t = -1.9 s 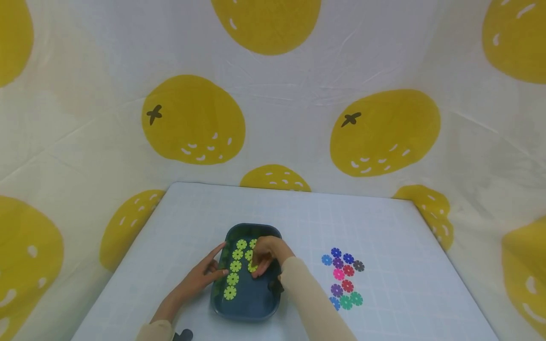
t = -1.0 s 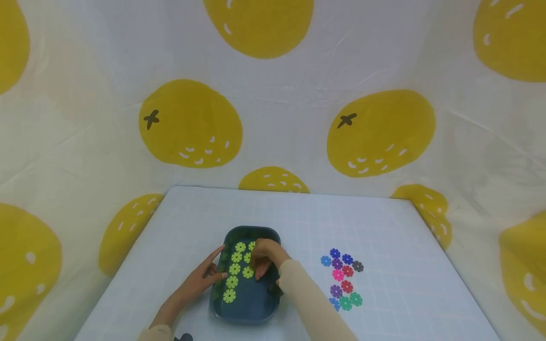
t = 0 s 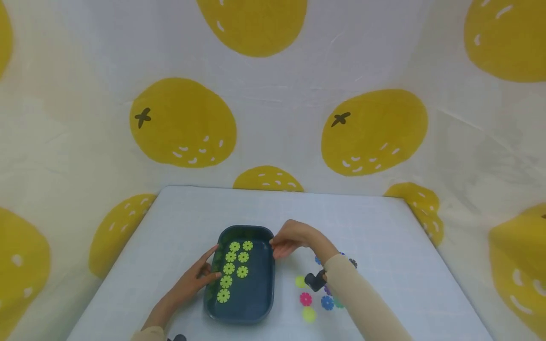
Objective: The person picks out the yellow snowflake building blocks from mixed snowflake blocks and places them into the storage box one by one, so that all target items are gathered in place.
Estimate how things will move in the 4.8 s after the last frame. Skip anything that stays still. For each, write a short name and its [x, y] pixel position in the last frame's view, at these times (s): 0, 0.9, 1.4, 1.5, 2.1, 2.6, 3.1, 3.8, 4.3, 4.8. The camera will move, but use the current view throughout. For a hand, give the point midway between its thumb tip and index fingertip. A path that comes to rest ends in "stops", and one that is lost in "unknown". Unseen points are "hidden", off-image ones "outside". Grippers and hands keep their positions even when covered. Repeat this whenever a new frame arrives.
yellow snowflake block: [300, 281] [300, 281] [300, 281] [300, 281] [304, 282] [305, 279] [304, 274] [297, 264] [286, 257] [273, 256]
right hand: [270, 249] [304, 275] [302, 281] [301, 281] [303, 286] [303, 287] [303, 278] [295, 266] [283, 260] [268, 261]

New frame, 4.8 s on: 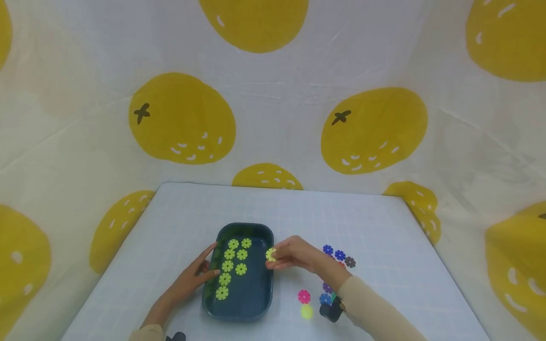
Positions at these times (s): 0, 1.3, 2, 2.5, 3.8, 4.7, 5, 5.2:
yellow snowflake block: [271, 254] [246, 256] [245, 254] [245, 255] [232, 254] [242, 278] stops
right hand: [267, 259] [242, 260] [242, 257] [241, 259] [230, 259] [240, 280] stops

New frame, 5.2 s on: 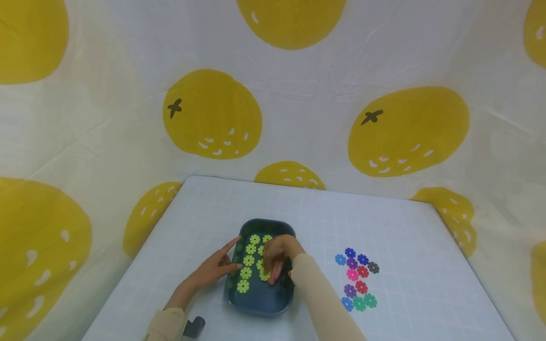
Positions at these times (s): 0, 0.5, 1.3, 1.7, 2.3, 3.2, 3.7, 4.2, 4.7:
yellow snowflake block: [327, 314] [327, 314] [327, 314] [327, 314] [327, 314] [325, 312] [327, 311] [329, 309] [330, 286]
right hand: [264, 277] [266, 278] [272, 254] [314, 263] [325, 308] [322, 315] [323, 312] [325, 315] [327, 291]

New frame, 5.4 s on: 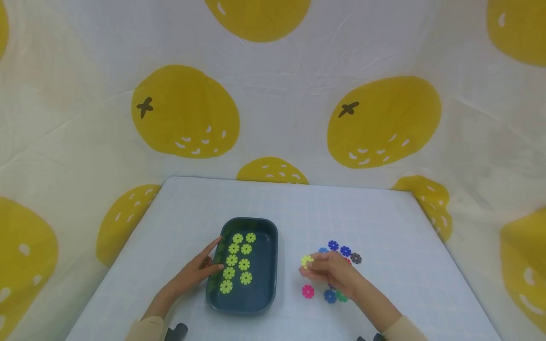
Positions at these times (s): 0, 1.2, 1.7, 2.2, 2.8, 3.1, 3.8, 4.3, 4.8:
yellow snowflake block: [307, 261] [253, 254] [239, 260] [234, 266] [235, 273] [240, 280] [244, 286] [243, 290] [243, 290]
right hand: [304, 263] [250, 256] [236, 262] [232, 268] [233, 275] [238, 282] [243, 286] [247, 288] [247, 280]

